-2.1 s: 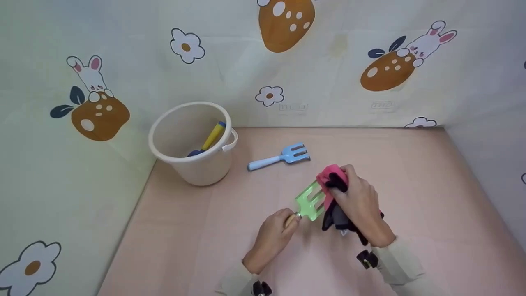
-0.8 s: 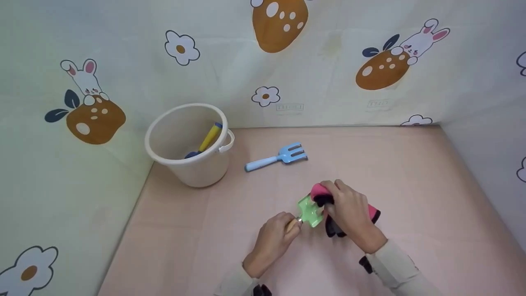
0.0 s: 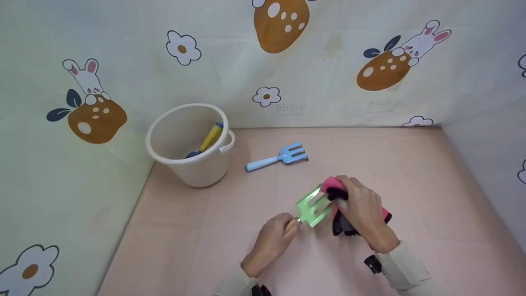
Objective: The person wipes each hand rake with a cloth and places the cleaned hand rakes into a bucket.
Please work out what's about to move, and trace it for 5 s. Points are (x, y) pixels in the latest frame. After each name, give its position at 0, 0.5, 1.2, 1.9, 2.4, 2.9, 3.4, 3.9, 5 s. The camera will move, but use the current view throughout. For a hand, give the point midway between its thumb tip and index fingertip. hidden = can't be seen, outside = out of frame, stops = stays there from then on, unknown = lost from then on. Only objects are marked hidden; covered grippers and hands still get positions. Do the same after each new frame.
green hand rake with wooden handle: (307, 215) (313, 193) (310, 202) (310, 213) (309, 213) (305, 200) (305, 201) stops
pink and black cloth: (345, 206) (325, 222) (331, 225) (350, 212) (331, 216) (327, 226) (330, 228) (331, 226) (339, 221)
right hand: (333, 191) (309, 209) (316, 213) (338, 196) (320, 201) (312, 213) (315, 214) (317, 211) (326, 199)

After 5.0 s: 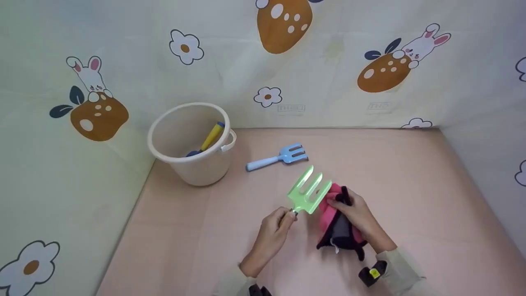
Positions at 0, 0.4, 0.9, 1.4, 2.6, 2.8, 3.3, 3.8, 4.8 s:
green hand rake with wooden handle: (302, 202) (306, 198) (306, 199) (307, 202) (306, 208) (300, 202) (311, 198) (311, 200) (311, 210)
pink and black cloth: (339, 220) (322, 229) (319, 225) (326, 222) (351, 205) (350, 207) (324, 218) (327, 219) (343, 203)
right hand: (327, 199) (314, 207) (321, 206) (330, 203) (352, 190) (349, 191) (326, 198) (328, 197) (348, 188)

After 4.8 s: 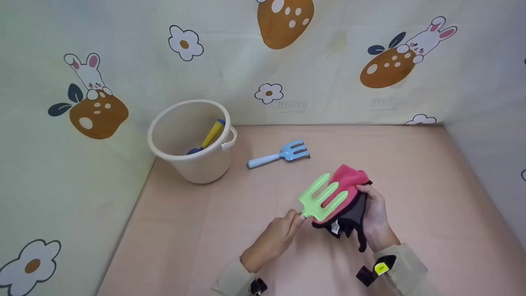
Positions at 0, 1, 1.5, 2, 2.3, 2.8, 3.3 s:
green hand rake with wooden handle: (312, 208) (311, 202) (325, 204) (323, 209) (321, 213) (318, 214) (315, 216)
pink and black cloth: (345, 201) (347, 200) (340, 205) (332, 210) (339, 206) (349, 202) (358, 200)
left hand: (299, 224) (296, 218) (309, 220) (305, 225) (303, 229) (301, 229) (295, 229)

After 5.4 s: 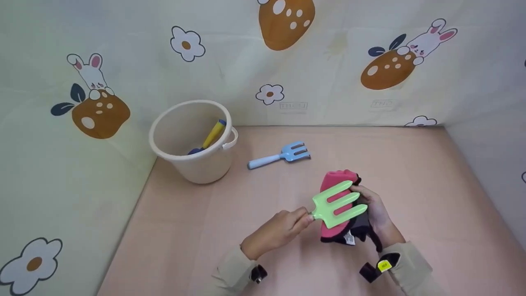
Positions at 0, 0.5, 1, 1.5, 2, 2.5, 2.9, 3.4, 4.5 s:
green hand rake with wooden handle: (325, 210) (322, 212) (320, 214) (318, 210) (331, 208) (331, 211) (328, 212) (322, 217) (307, 200)
pink and black cloth: hidden (354, 204) (359, 203) (361, 204) (353, 210) (345, 216) (347, 216) stops
left hand: (308, 225) (304, 226) (302, 228) (301, 225) (315, 223) (315, 225) (313, 226) (306, 230) (295, 217)

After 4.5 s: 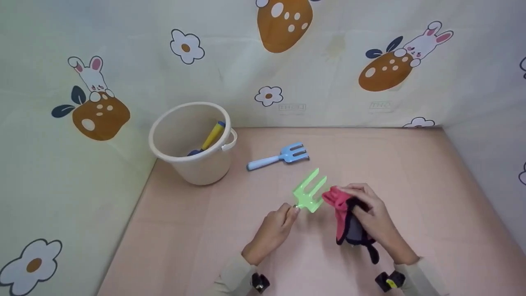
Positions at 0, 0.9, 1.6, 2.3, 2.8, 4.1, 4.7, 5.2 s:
green hand rake with wooden handle: (306, 201) (310, 196) (308, 198) (307, 191) (305, 198) (306, 196) (313, 188) (309, 212)
pink and black cloth: (349, 216) (342, 211) (364, 195) (333, 211) (340, 206) (335, 208) (333, 207) (348, 194)
left hand: (294, 217) (302, 214) (299, 215) (299, 216) (298, 217) (299, 220) (298, 225) (296, 228)
right hand: (341, 198) (325, 205) (353, 182) (309, 209) (315, 202) (307, 212) (304, 207) (321, 191)

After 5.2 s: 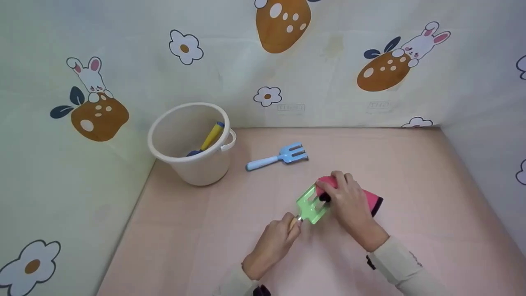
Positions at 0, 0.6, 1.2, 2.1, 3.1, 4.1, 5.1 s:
green hand rake with wooden handle: (308, 212) (294, 204) (252, 177) (183, 132) (192, 149) stops
pink and black cloth: (347, 194) (350, 203) (352, 212) (353, 217) (349, 220) (349, 223) (354, 227)
left hand: (295, 228) (283, 219) (240, 191) (173, 140) (190, 144) (248, 158) (264, 165)
right hand: (320, 191) (344, 185) (344, 193) (345, 197) (340, 201) (338, 203) (344, 206)

